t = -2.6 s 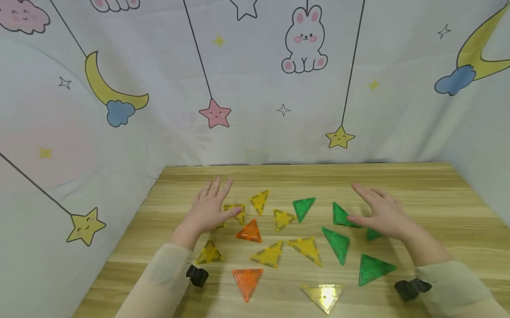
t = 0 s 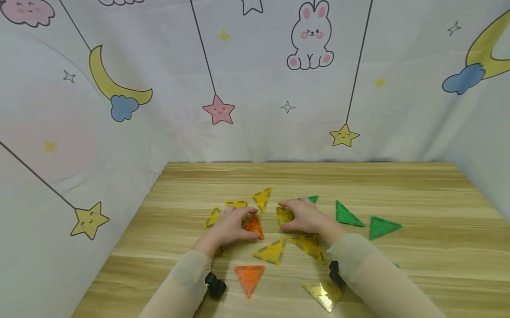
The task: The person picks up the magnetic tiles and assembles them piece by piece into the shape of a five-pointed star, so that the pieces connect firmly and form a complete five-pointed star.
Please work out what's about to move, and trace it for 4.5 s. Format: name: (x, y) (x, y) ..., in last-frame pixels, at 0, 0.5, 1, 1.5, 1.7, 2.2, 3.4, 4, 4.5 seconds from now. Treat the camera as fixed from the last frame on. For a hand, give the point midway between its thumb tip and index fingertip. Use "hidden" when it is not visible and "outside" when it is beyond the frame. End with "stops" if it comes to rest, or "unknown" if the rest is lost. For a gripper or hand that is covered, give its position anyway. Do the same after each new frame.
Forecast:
orange triangle tile: (254, 229) (254, 228) (254, 228) (255, 228) (254, 230) (253, 231) (255, 226) (269, 229) (271, 233)
small yellow triangle tile: (284, 216) (283, 216) (282, 217) (283, 219) (283, 220) (283, 222) (285, 227) (284, 227) (287, 234)
left hand: (255, 221) (257, 224) (257, 225) (258, 225) (258, 227) (257, 229) (258, 222) (272, 224) (275, 229)
right hand: (274, 213) (271, 215) (272, 216) (272, 218) (272, 219) (272, 221) (274, 224) (272, 225) (274, 229)

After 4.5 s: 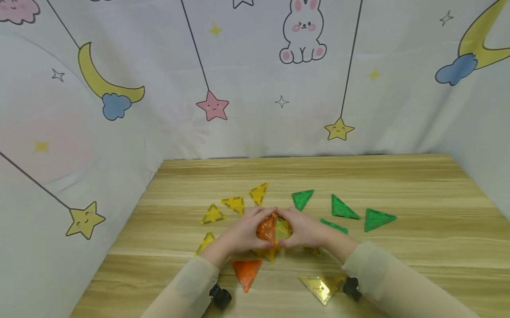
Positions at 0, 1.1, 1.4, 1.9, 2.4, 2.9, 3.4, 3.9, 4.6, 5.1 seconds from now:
orange triangle tile: (267, 229) (272, 229) (277, 228) (283, 227) (282, 235) (278, 241) (275, 246) (269, 251) (268, 251) (264, 252)
small yellow triangle tile: (282, 229) (288, 230) (295, 228) (301, 227) (298, 234) (295, 239) (291, 246) (285, 251) (284, 251) (278, 253)
yellow right-angled triangle tile: (269, 253) (269, 253) (270, 250) (269, 245) (263, 227) (259, 226) stops
left hand: (271, 224) (268, 226) (264, 234) (260, 232) (254, 219) (251, 232) (245, 242) (241, 241) (238, 245) (240, 249)
right hand: (270, 225) (275, 228) (281, 226) (286, 225) (284, 232) (281, 238) (278, 243) (271, 249) (270, 248) (266, 250)

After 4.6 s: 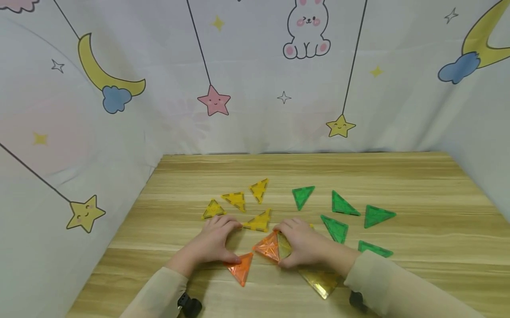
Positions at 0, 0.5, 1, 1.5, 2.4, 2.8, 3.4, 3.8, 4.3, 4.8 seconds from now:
orange triangle tile: (269, 246) (265, 247) (263, 250) (253, 251) (251, 250) (244, 250) stops
small yellow triangle tile: (284, 246) (278, 248) (280, 250) (271, 251) (265, 245) stops
orange triangle tile: (241, 268) (242, 273) (243, 276) (246, 281) (247, 279) (266, 275) (273, 264) (277, 256) stops
left hand: (239, 241) (241, 245) (241, 246) (245, 247) (250, 249) (241, 249) (242, 249) (244, 250) (237, 244) (215, 234)
right hand: (270, 244) (267, 246) (269, 247) (265, 246) (256, 277) (271, 269) (271, 255) (274, 250) stops

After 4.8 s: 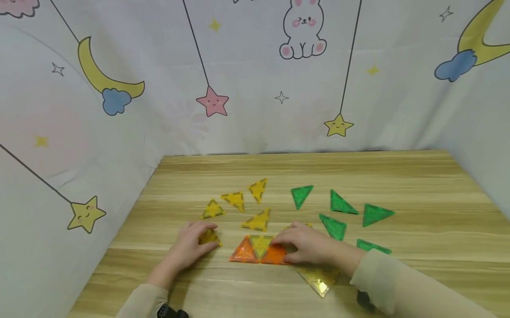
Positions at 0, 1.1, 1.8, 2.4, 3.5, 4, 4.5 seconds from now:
small yellow triangle tile: (209, 238) (209, 245) (215, 257) (220, 262) (231, 269) (238, 270) (238, 270)
left hand: (214, 233) (214, 241) (218, 256) (220, 256) (226, 259) (231, 258) (229, 255)

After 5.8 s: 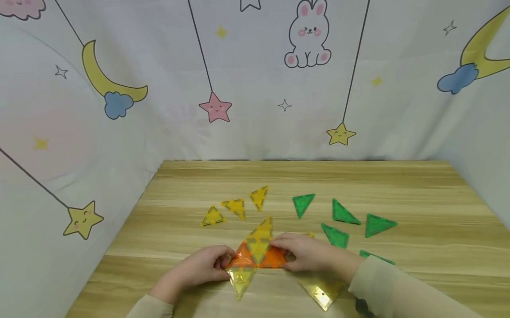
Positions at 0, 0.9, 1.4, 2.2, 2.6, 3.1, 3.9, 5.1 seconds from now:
yellow right-angled triangle tile: (262, 231) (260, 234) (270, 219) stops
small yellow triangle tile: (213, 216) (213, 216) (213, 216) (213, 216) (213, 216) (212, 216) (214, 224) (248, 243)
left hand: (231, 265) (248, 259) (247, 260) (231, 236) (213, 219) (213, 212) (216, 223) (248, 242)
right hand: (272, 252) (264, 236) (274, 221) (272, 223) (277, 227) (281, 231) (281, 234) (259, 246)

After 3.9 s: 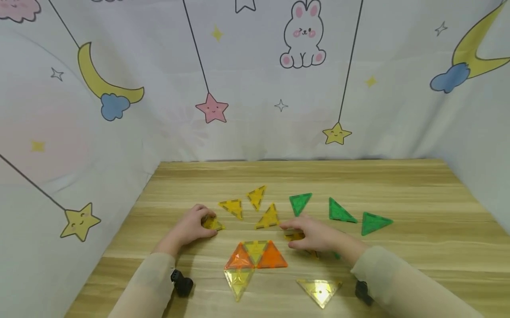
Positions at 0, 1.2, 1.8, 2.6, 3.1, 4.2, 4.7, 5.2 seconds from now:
orange triangle tile: (239, 258) (239, 258) (239, 258) (239, 258) (242, 258) (239, 258) (238, 258) (228, 257)
small yellow triangle tile: (255, 250) (255, 250) (255, 250) (255, 250) (258, 250) (257, 250) (255, 249) (244, 248)
orange triangle tile: (271, 257) (271, 257) (271, 257) (271, 257) (271, 256) (271, 256) (269, 256) (258, 255)
small yellow triangle tile: (238, 280) (238, 280) (238, 280) (238, 280) (238, 285) (239, 282) (237, 281) (224, 280)
small yellow triangle tile: (212, 224) (245, 242) (259, 246) (271, 274) (273, 281) (272, 278) (270, 278) (256, 278)
left hand: (214, 223) (245, 241) (257, 243) (257, 256) (252, 258) (243, 260) (243, 259) (231, 258)
right hand: (279, 233) (257, 246) (261, 244) (275, 262) (276, 267) (273, 257) (270, 257) (257, 256)

